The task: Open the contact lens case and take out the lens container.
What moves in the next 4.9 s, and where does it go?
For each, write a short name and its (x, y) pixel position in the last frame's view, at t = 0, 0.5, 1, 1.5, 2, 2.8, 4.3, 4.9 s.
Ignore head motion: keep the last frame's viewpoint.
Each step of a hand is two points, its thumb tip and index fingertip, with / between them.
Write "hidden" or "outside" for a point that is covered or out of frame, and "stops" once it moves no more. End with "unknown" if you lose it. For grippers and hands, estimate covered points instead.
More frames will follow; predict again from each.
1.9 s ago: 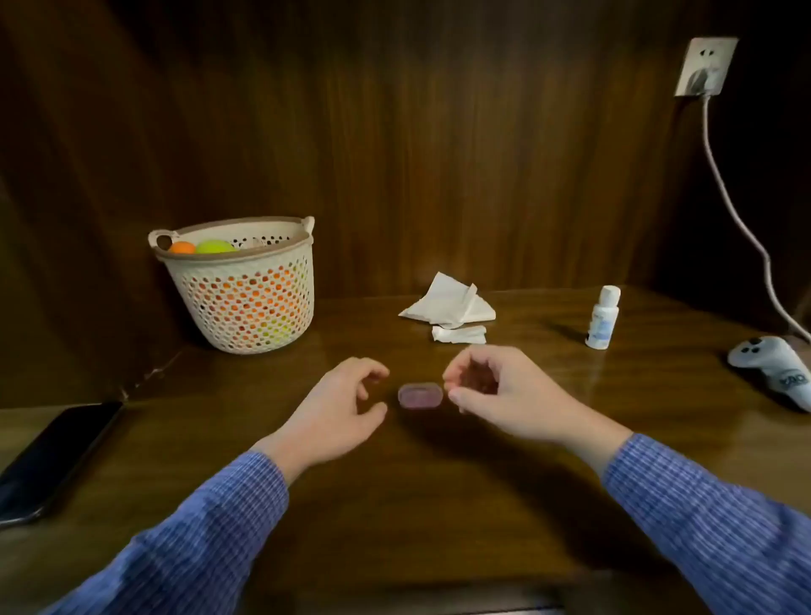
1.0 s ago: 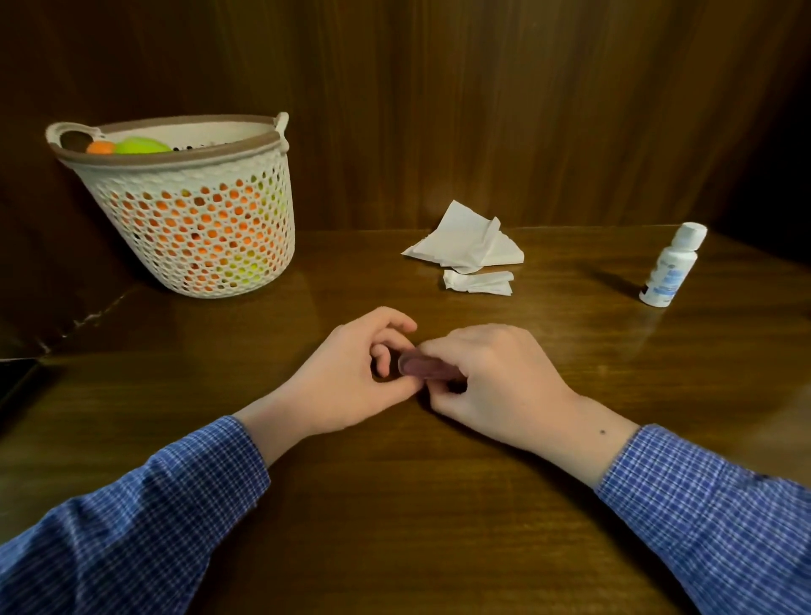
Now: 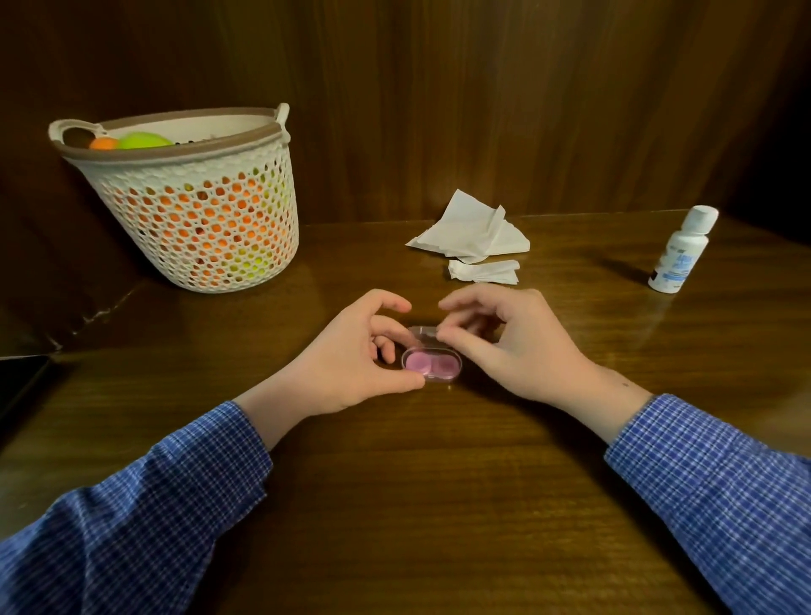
clear plastic hinged case: (431, 356) (437, 346) (424, 338) (424, 338) (426, 338) (425, 336) (416, 337) (408, 329)
clear two-well lens container: (432, 365) (437, 363) (426, 354) (426, 354) (429, 356) (428, 355) (447, 377) (447, 377)
pink round screw cap: (445, 366) (450, 363) (437, 353) (439, 352) (441, 353) (442, 352) (460, 380) (460, 380)
pink round screw cap: (419, 363) (424, 361) (415, 353) (413, 352) (415, 355) (416, 354) (433, 373) (433, 373)
left hand: (425, 378)/(416, 305) (428, 373)/(410, 302) (426, 369)/(401, 296) (425, 371)/(414, 303) (427, 370)/(415, 305) (427, 368)/(412, 300) (403, 341)/(415, 331) (398, 334)/(407, 318)
right hand: (439, 332)/(433, 303) (453, 302)/(451, 303) (431, 348)/(423, 333) (431, 356)/(422, 340) (433, 366)/(423, 347) (431, 365)/(420, 348) (438, 348)/(417, 340) (444, 337)/(433, 322)

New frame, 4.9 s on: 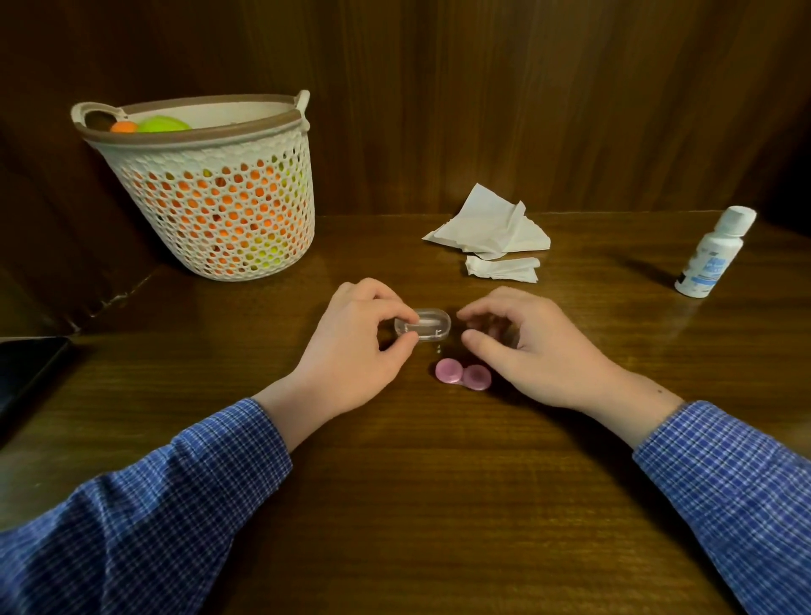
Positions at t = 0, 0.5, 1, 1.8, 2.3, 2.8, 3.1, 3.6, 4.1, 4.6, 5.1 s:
left hand: (413, 329)/(422, 314) (454, 382)/(465, 369) (455, 388)/(462, 378) (452, 392)/(458, 381) (451, 389)/(459, 382) (458, 390)/(462, 380) stops
right hand: (461, 334)/(450, 319) (456, 390)/(462, 383) (451, 391)/(461, 386) (453, 399)/(466, 389) (456, 398)/(461, 387) (465, 390)/(459, 352) (463, 386)/(461, 348) (463, 384)/(462, 344) (462, 381)/(462, 348) (466, 381)/(464, 340) (465, 385)/(461, 332)

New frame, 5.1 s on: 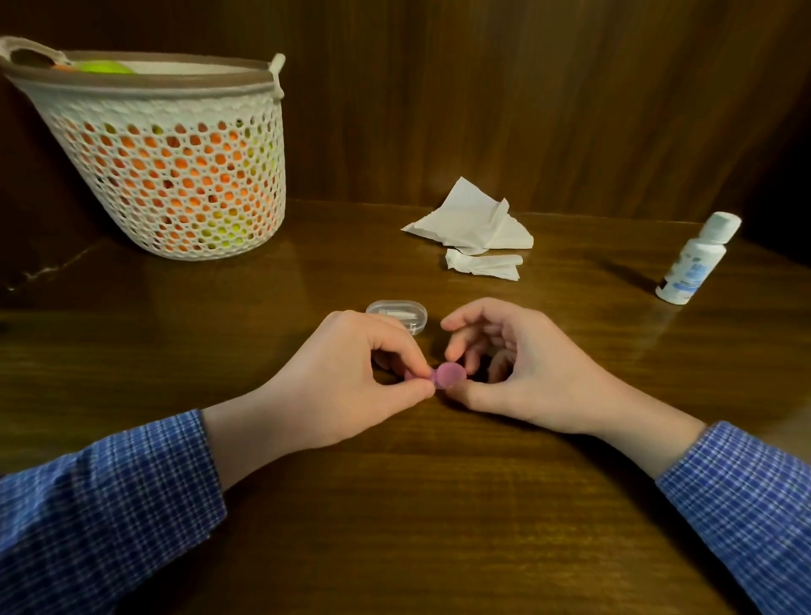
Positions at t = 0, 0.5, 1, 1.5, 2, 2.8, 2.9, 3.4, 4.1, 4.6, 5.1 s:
pink round screw cap: (450, 374) (450, 378) (450, 377) (450, 376) (450, 376) (451, 375) (451, 375) (451, 370) (509, 323) (511, 323) hidden
right hand: (439, 384)/(438, 325) (442, 386)/(436, 327) (445, 389)/(431, 332) (441, 385)/(444, 346) (442, 392)/(437, 344) (438, 393)/(437, 347) (441, 393)/(437, 347) (444, 386)/(438, 342) (500, 328)/(507, 317) (500, 322)/(515, 289) (513, 306)/(541, 260)

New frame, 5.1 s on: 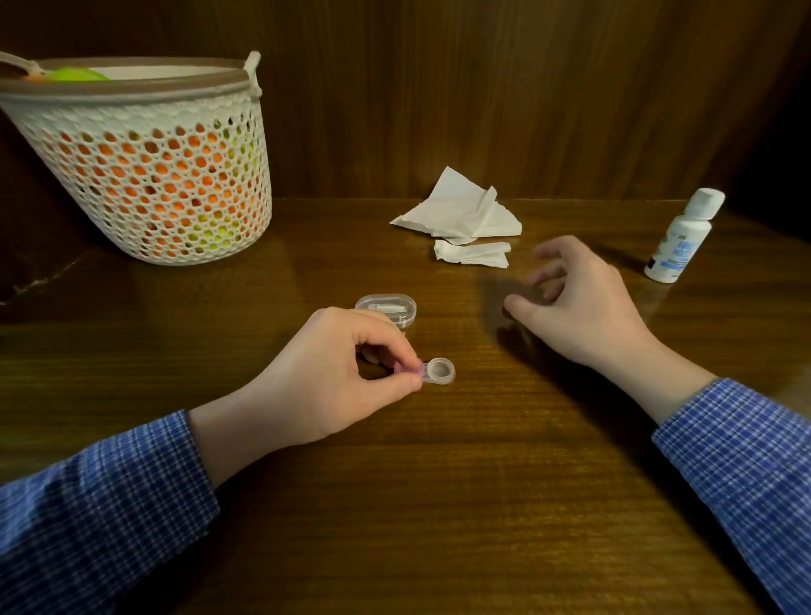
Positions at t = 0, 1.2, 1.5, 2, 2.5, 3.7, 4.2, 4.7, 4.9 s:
pink round screw cap: (408, 369) (434, 389) (443, 384) (443, 371) stops
left hand: (419, 379)/(430, 366) (419, 377)/(421, 296) (431, 383)/(422, 291) (427, 386)/(424, 304) (424, 386)/(433, 370) stops
right hand: (502, 294)/(527, 247) (427, 385)/(430, 305) (424, 404)/(417, 317) (424, 386)/(432, 367) (422, 390)/(427, 378) (426, 385)/(419, 327) (434, 385)/(416, 321) (436, 384)/(415, 323) (428, 391)/(417, 326)

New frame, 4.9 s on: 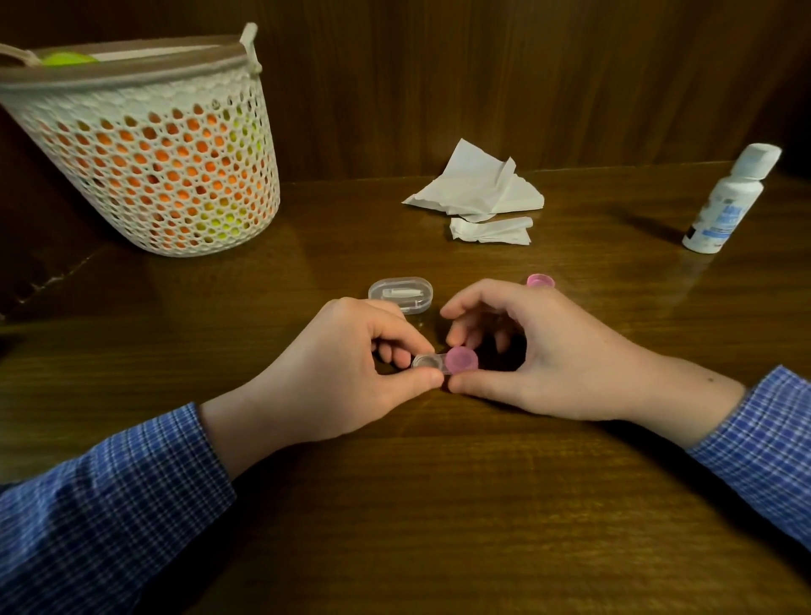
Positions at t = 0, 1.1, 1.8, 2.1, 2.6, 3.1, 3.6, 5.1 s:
pink round screw cap: (461, 360) (460, 360) (460, 360) (459, 361) (458, 360) (459, 363) (460, 362) (509, 262)
right hand: (448, 380)/(434, 311) (452, 373)/(437, 323) (446, 381)/(437, 326) (452, 377)/(439, 330) (452, 378)/(442, 333) (451, 373)/(439, 319) (452, 378)/(439, 320) (527, 267)/(495, 244)

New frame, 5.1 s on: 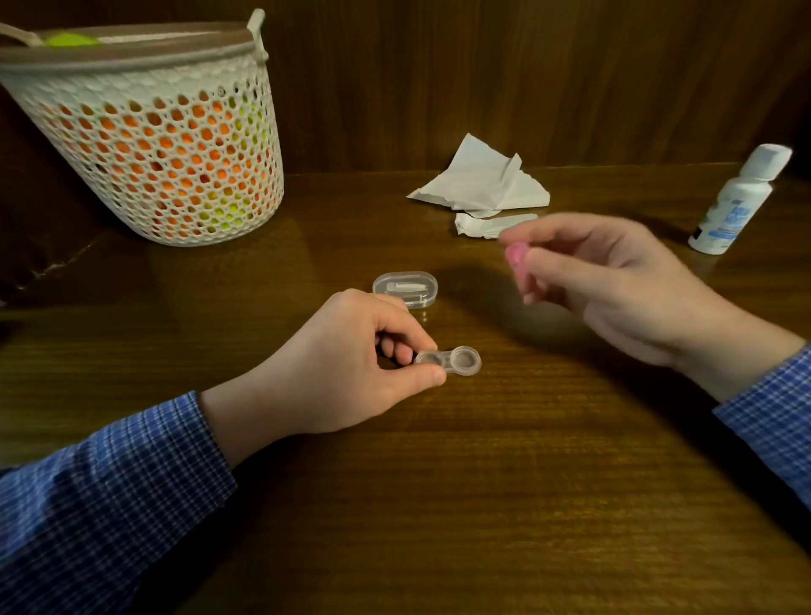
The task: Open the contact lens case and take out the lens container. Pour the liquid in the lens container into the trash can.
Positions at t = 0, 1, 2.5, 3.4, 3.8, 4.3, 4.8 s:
clear two-well lens container: (449, 361) (448, 361) outside hidden outside outside outside
pink round screw cap: (517, 257) (520, 282) (520, 282) hidden hidden hidden hidden
left hand: (444, 373)/(451, 359) (445, 375)/(451, 359) outside unknown
right hand: (535, 263)/(503, 239) (545, 288)/(546, 249) outside unknown

